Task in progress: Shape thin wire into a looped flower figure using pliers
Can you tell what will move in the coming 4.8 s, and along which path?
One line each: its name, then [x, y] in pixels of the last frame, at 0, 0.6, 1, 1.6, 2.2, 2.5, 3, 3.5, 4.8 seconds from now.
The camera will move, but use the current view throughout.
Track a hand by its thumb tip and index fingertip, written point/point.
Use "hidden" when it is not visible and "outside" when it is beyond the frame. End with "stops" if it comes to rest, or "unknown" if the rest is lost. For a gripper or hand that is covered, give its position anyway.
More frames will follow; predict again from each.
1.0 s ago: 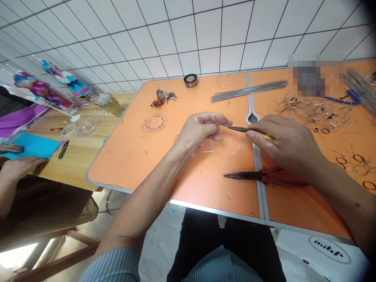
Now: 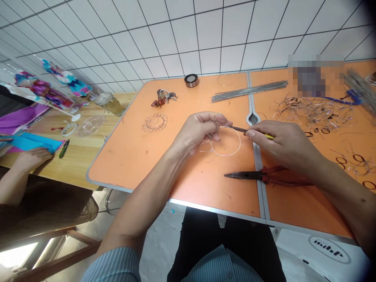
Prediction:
yellow-handled pliers: [255, 133] [256, 127] [251, 129] [249, 130] [250, 129] [252, 128] [257, 124] [253, 128] [254, 128]
thin looped wire figure: [222, 143] [231, 144] [228, 146] [228, 146] [230, 146] [229, 145] [232, 142] [231, 137] [232, 136]
left hand: [219, 130]/[224, 123] [234, 130]/[231, 123] [235, 122]/[230, 124] [236, 120]/[229, 125] [241, 132]/[231, 134] [234, 133]/[232, 135] [236, 129]/[227, 131] [235, 125]/[228, 129] [231, 126]/[227, 130]
right hand: [250, 132]/[246, 140] [242, 132]/[239, 133] [240, 133]/[236, 136] [235, 133]/[236, 139] [239, 134]/[239, 138] [240, 133]/[241, 137] [245, 127]/[243, 131] [246, 128]/[252, 136] [245, 129]/[257, 141]

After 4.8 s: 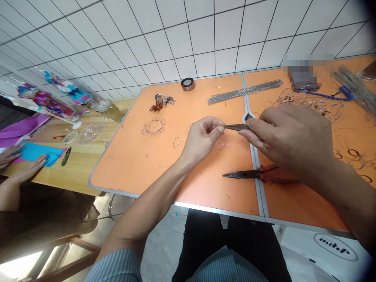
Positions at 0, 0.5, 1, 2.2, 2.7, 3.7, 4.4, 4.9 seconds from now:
thin looped wire figure: [228, 136] [227, 137] [226, 137] [225, 146] [223, 145] [227, 146] [227, 146] [227, 149]
left hand: [227, 127]/[223, 131] [226, 128]/[223, 132] [226, 125]/[222, 128] [237, 121]/[230, 128] [234, 117]/[225, 130] [232, 119]/[226, 131] [232, 124]/[228, 133] [232, 127]/[230, 135]
right hand: [240, 129]/[253, 141] [242, 130]/[254, 141] [245, 127]/[247, 132] [230, 131]/[231, 136] [230, 134]/[235, 138] [237, 127]/[241, 134] [237, 129]/[240, 135] [236, 133]/[239, 136]

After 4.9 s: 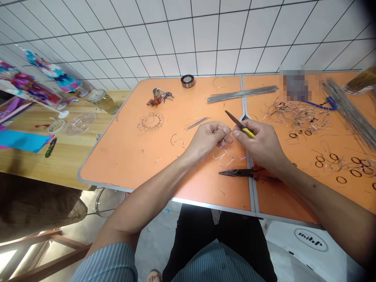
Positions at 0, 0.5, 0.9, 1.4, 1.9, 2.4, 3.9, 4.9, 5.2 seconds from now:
yellow-handled pliers: [243, 128] [242, 130] [246, 127] [244, 128] [258, 127] [257, 126] [245, 127] [261, 125] [264, 128]
thin looped wire figure: [225, 148] [225, 151] [225, 145] [225, 146] [233, 141] [234, 144] [228, 147] stops
left hand: [230, 127]/[229, 135] [229, 128]/[228, 135] [229, 127]/[227, 135] [230, 126]/[228, 133] [235, 122]/[231, 127] [241, 123]/[234, 131] [233, 121]/[227, 130] [229, 132]/[224, 140] [231, 137]/[224, 144]
right hand: [234, 132]/[237, 136] [233, 133]/[235, 136] [236, 131]/[239, 134] [234, 131]/[237, 135] [244, 125]/[244, 129] [242, 127]/[242, 131] [234, 130]/[235, 134] [241, 127]/[242, 129] [241, 128]/[243, 133]

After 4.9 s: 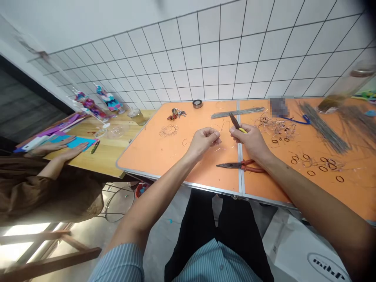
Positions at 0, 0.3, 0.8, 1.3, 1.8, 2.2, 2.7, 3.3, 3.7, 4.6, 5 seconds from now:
thin looped wire figure: [222, 143] [222, 143] [221, 137] [223, 130] [223, 132] [224, 131] [225, 131] [224, 132] [225, 132] stops
left hand: [221, 133]/[218, 139] [222, 136]/[218, 141] [220, 131]/[212, 134] [223, 123]/[217, 126] [225, 124]/[221, 128] [222, 117]/[223, 124] [225, 121]/[224, 126] [224, 123]/[222, 126] [221, 122]/[221, 123] [224, 124]/[222, 130] [225, 120]/[224, 126]
right hand: [228, 130]/[231, 133] [228, 130]/[231, 135] [236, 125]/[235, 133] [234, 123]/[234, 130] [225, 119]/[229, 127] [232, 115]/[233, 122] [233, 117]/[236, 123] [229, 121]/[232, 126] [234, 122]/[234, 126] [231, 119]/[234, 125] [226, 124]/[230, 130]

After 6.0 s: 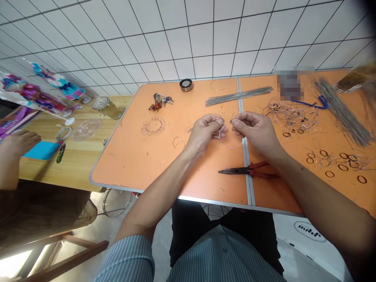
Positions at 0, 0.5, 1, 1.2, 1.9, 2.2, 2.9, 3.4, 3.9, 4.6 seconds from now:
thin looped wire figure: [226, 132] [226, 132] [227, 129] [227, 129] [227, 128] [226, 130] [223, 131] [225, 135] [226, 138] [225, 141]
left hand: [228, 117]/[221, 123] [230, 118]/[223, 125] [230, 120]/[224, 126] [229, 122]/[223, 126] [225, 120]/[222, 124] [229, 120]/[224, 122] [224, 121]/[220, 124] [229, 124]/[223, 122] [230, 126]/[222, 131] [234, 127]/[226, 134]
right hand: [228, 120]/[233, 124] [229, 122]/[233, 126] [234, 116]/[238, 120] [233, 116]/[238, 122] [235, 115]/[239, 119] [231, 119]/[237, 122] [235, 113]/[239, 122] [230, 119]/[236, 126] [228, 126]/[232, 126] [230, 124]/[234, 128]

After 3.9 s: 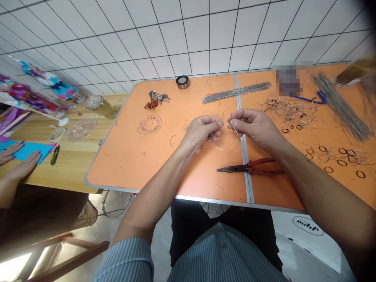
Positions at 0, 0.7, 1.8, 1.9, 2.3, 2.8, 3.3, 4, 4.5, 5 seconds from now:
left hand: [228, 122]/[220, 128] [232, 123]/[224, 131] [226, 115]/[223, 125] [226, 114]/[222, 125] [224, 119]/[222, 128] [227, 117]/[224, 122] [218, 108]/[217, 118] [223, 116]/[219, 121] [220, 112]/[218, 120] [220, 114]/[219, 120]
right hand: [225, 122]/[230, 123] [228, 121]/[232, 124] [228, 127]/[229, 129] [228, 127]/[229, 129] [228, 130]/[227, 132] [227, 122]/[232, 129] [231, 114]/[236, 121] [224, 118]/[229, 126] [226, 118]/[228, 125] [229, 119]/[230, 125]

